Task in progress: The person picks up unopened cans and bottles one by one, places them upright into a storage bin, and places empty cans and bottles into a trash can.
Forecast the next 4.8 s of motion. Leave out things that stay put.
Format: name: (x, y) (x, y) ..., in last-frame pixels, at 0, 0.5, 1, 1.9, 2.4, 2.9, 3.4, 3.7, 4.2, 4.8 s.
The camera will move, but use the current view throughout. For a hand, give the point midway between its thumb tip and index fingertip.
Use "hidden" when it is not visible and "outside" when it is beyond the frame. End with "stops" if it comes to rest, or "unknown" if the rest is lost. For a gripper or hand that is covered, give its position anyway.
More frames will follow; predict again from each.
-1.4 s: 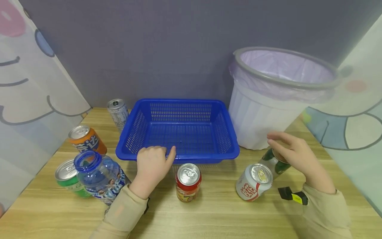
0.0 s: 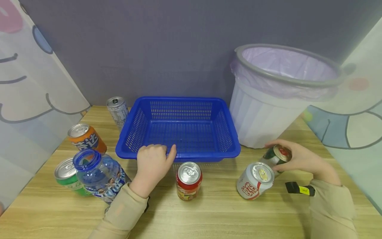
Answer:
green and silver beer can: (275, 159) (277, 158) (276, 158) (272, 154) (270, 154) (266, 153) (263, 151) (264, 148) (265, 145) (260, 132)
right hand: (273, 159) (277, 160) (277, 161) (272, 155) (269, 156) (268, 152) (263, 149) (263, 148) (263, 146) (258, 134)

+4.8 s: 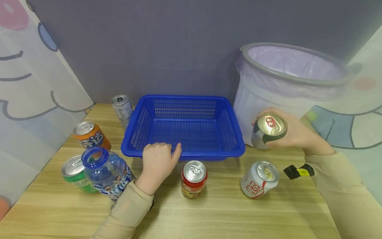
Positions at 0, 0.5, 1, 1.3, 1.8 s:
green and silver beer can: (268, 131) (255, 116) (240, 107) (230, 101) (219, 98)
right hand: (264, 133) (250, 114) (234, 100) (227, 90) (217, 85)

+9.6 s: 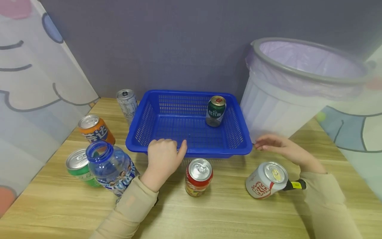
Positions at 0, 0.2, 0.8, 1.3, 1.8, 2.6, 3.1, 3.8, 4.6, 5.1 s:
silver and red cola can: (266, 181) (266, 181) (266, 181) (266, 181) (266, 181) (267, 180) (266, 180) (266, 180) (259, 175) (260, 174)
right hand: (263, 147) (264, 149) (271, 158) (271, 175) (275, 176) (271, 185) (270, 185) (270, 187) (259, 176) (261, 173)

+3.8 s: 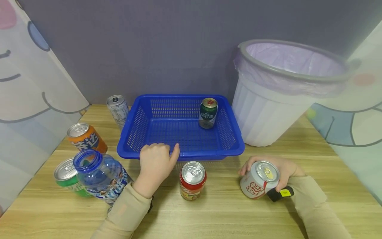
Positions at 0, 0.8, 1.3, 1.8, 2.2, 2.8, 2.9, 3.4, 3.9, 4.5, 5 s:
silver and red cola can: (260, 179) (252, 175) (253, 173) (260, 166) (260, 165) (260, 164) (260, 163) (260, 163) (258, 163) (258, 163) (256, 153)
right hand: (263, 186) (252, 175) (254, 173) (263, 161) (263, 158) (261, 156) (262, 156) (261, 157) (258, 157) (258, 156) (256, 144)

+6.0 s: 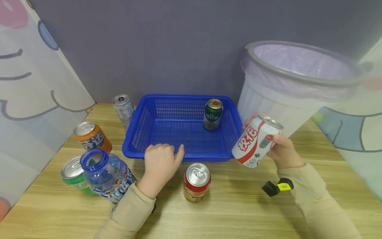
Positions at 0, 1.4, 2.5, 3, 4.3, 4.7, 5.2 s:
silver and red cola can: (257, 141) (229, 133) (217, 132) stops
right hand: (264, 127) (228, 125) (217, 129) (217, 130) (220, 125) (227, 128) (225, 141)

